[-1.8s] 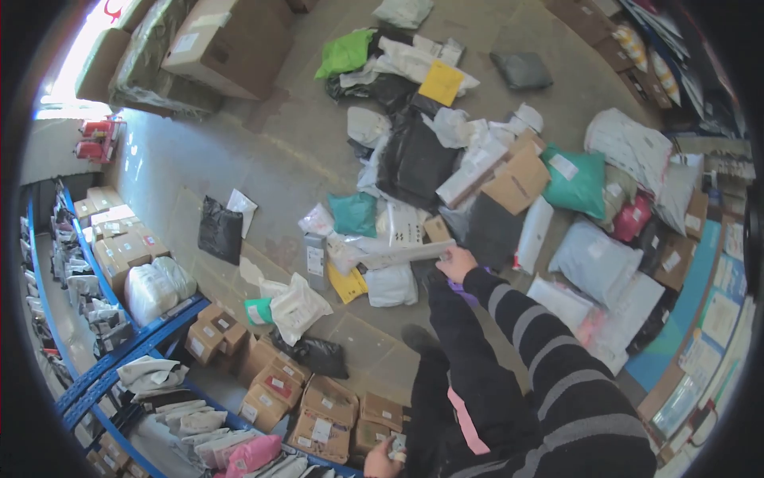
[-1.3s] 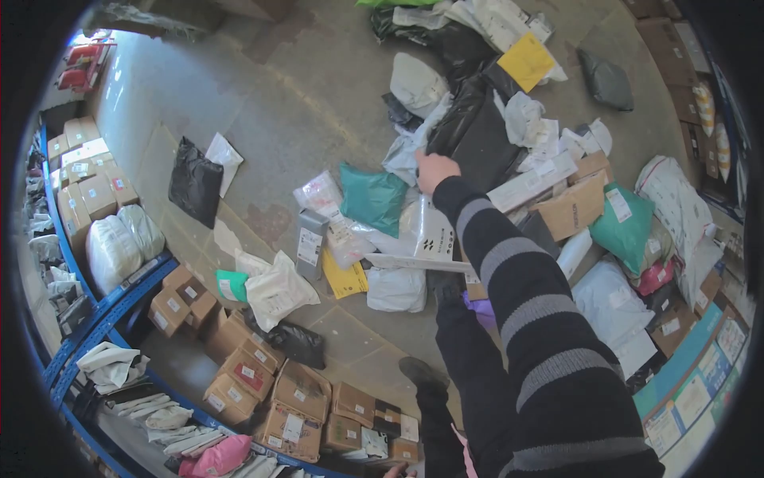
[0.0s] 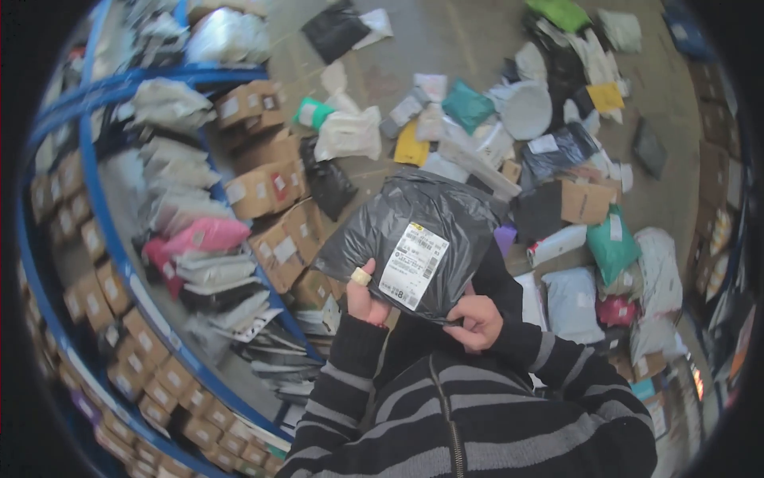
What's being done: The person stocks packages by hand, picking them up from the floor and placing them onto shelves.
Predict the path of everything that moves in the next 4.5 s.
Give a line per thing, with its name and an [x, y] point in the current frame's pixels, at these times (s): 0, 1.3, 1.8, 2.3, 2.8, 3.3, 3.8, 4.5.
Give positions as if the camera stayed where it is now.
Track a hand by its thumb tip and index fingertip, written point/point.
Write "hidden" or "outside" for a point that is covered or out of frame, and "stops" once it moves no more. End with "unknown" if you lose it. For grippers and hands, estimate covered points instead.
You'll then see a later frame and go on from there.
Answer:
black plastic mailer with white label: [412, 239] [235, 415] [244, 422] stops
left hand: [373, 260]/[390, 250] [278, 448]/[279, 440] [282, 457]/[277, 447] [285, 449]/[283, 440] [283, 447]/[278, 440] [280, 445]/[279, 438] [276, 451]/[273, 445] [284, 365]/[292, 364]
right hand: [446, 326]/[449, 326] [220, 413]/[215, 402] [234, 421]/[232, 413] [234, 420]/[229, 410] [418, 298]/[416, 292] [352, 343]/[358, 332] [425, 310]/[422, 305] [498, 278]/[497, 271]

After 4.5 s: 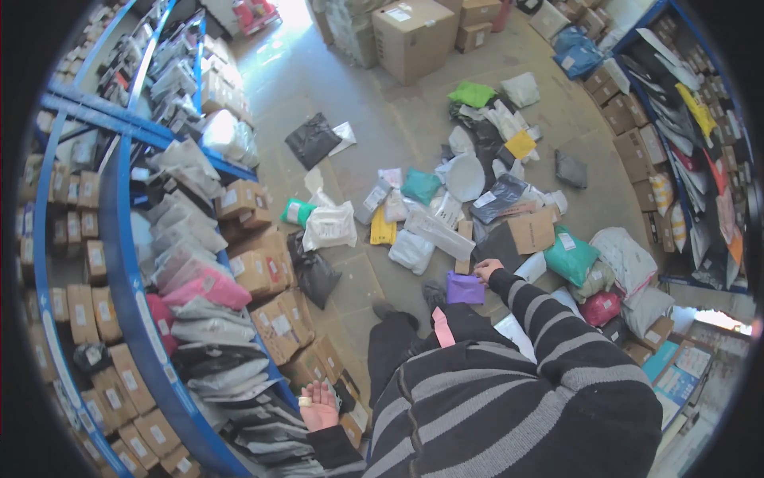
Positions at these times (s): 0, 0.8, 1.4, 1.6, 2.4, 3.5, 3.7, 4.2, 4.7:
square black plastic mailer: [313, 141] [313, 141] [313, 141] [312, 141] [246, 166] [235, 468] [216, 460] [210, 436] [200, 439]
left hand: [300, 389]/[309, 386] [260, 234]/[267, 235] [349, 233]/[346, 232] [353, 219]/[356, 216] [257, 199]/[244, 212] outside outside outside outside
right hand: [476, 272]/[474, 270] [377, 128]/[380, 126] [326, 134]/[337, 132] [328, 140]/[338, 138] [229, 150]/[235, 150] [191, 455]/[198, 452] [180, 446]/[186, 443] [217, 442]/[209, 436] [249, 469]/[235, 457]

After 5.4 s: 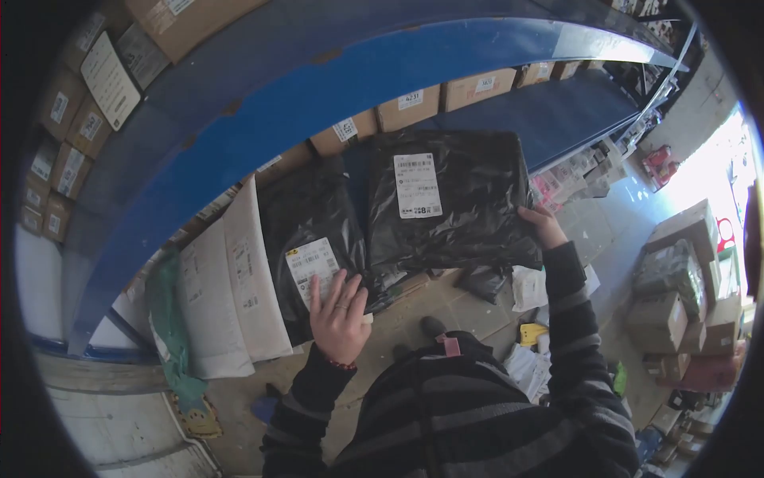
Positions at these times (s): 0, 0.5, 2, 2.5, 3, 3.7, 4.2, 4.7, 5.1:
square black plastic mailer: [448, 201] [435, 225] [383, 214] stops
dark gray plastic mailer with white label: hidden hidden hidden [554, 419] [554, 419] [554, 419] [554, 419] [557, 419] [585, 412]
left hand: [361, 299]/[362, 293] [341, 301]/[330, 296] [451, 380]/[459, 365] [503, 403]/[514, 386] [551, 414]/[558, 400] [591, 375]/[592, 368] [553, 370]/[549, 363] [553, 375]/[549, 368] [568, 393]/[561, 386]
right hand: [520, 201]/[507, 209] [458, 279]/[458, 265] [500, 370]/[500, 368] [479, 469]/[476, 468] [520, 453]/[516, 452] [558, 428]/[551, 429] [554, 412]/[549, 414] [555, 416]/[551, 417] [589, 421]/[585, 421]

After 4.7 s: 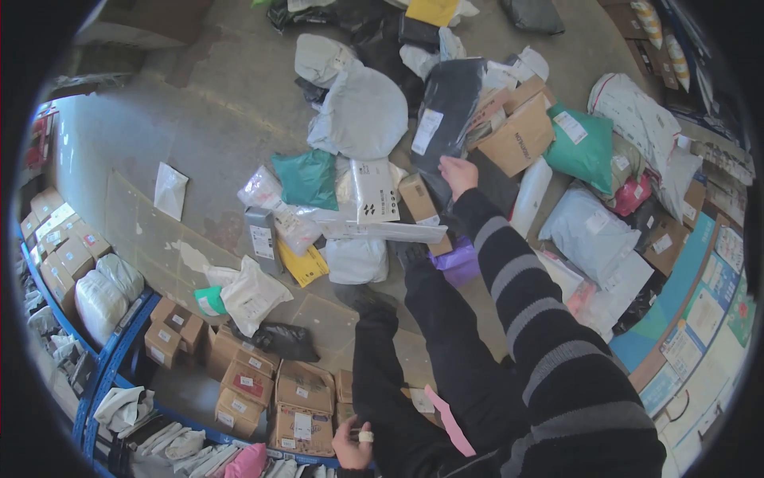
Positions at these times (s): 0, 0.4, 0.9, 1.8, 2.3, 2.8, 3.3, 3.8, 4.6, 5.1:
dark gray plastic mailer with white label: [445, 125] [436, 316] outside outside outside outside outside outside outside outside
left hand: [367, 424]/[359, 418] [392, 432]/[381, 412] outside outside outside outside outside outside outside outside
right hand: [443, 163]/[446, 164] [479, 347]/[475, 309] outside outside outside outside outside outside [549, 380]/[551, 368] [479, 442]/[480, 429]

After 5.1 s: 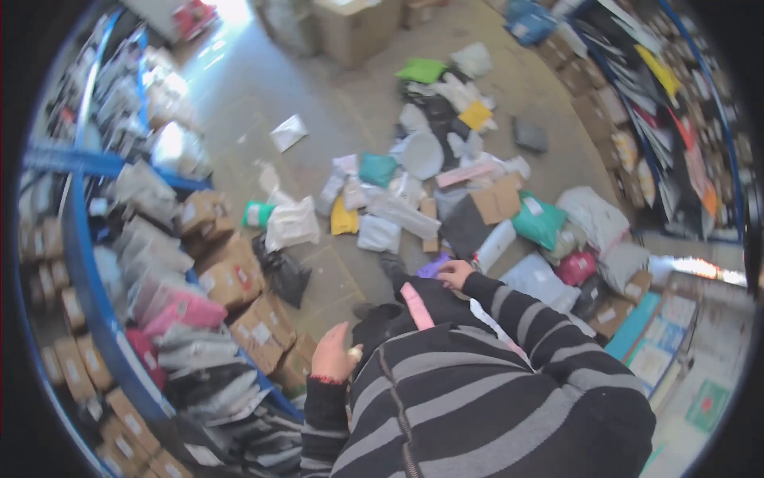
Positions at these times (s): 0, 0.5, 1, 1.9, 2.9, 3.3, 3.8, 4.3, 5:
small dark gray plastic mailer: [464, 227] [464, 227] [464, 227] [476, 226] [477, 283] [485, 283] [487, 250] [467, 215] [468, 198]
left hand: [361, 347]/[346, 325] [363, 303]/[357, 279] [352, 291]/[344, 284] [382, 298]/[379, 308] [385, 296]/[378, 303] [381, 297]/[372, 305] [381, 289]/[376, 299] [365, 260]/[358, 273] [420, 111]/[411, 116]
right hand: [438, 275]/[439, 273] [484, 297]/[484, 297] [455, 266]/[456, 269] [462, 221]/[466, 227] [497, 277]/[500, 281] [497, 274]/[497, 281] [504, 241]/[505, 249] [482, 218]/[480, 217] [448, 108]/[449, 111]

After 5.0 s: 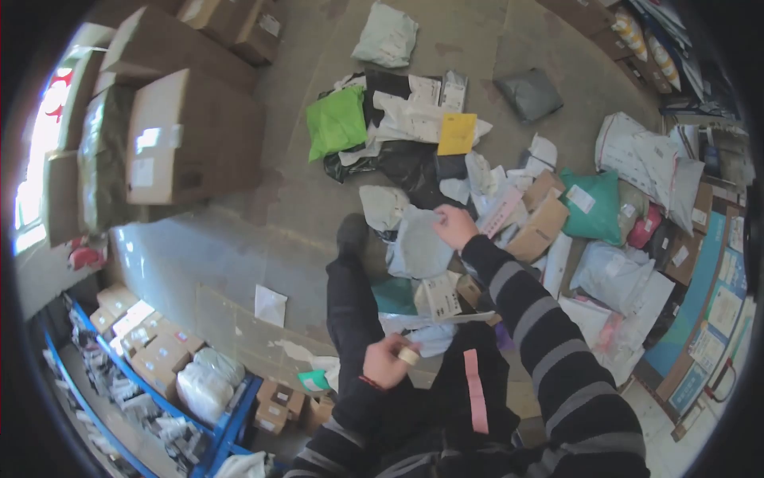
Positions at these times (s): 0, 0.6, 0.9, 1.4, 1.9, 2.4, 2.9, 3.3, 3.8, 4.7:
small dark gray plastic mailer: [516, 285] [503, 260] stops
crumpled black plastic mailer: [451, 167] [446, 172] [460, 186] [473, 248] [435, 306] [403, 309] [411, 308] hidden hidden hidden
lime green plastic mailer: [337, 121] [337, 121] [337, 121] [337, 121] [337, 121] [334, 123] [292, 185] [322, 201] stops
black-and-white printed mailer: [352, 84] [352, 84] [352, 84] [352, 84] [352, 84] [352, 84] [352, 84] [352, 84] [341, 113] [337, 178]
left hand: [415, 344]/[407, 349] [367, 295]/[361, 303] [376, 297]/[372, 305] [436, 270]/[407, 264] [403, 285]/[400, 266] [391, 264]/[395, 267] [395, 268]/[398, 269] [381, 264]/[378, 275] [379, 275]/[383, 270] [437, 327]/[437, 324]
right hand: [434, 223]/[436, 216] [415, 187]/[411, 179] [466, 210]/[461, 208] [460, 324]/[450, 320] [401, 228]/[404, 226] [341, 128]/[357, 129] [297, 174]/[300, 174] [345, 170]/[330, 156] [339, 155]/[340, 160] [366, 234]/[371, 237]

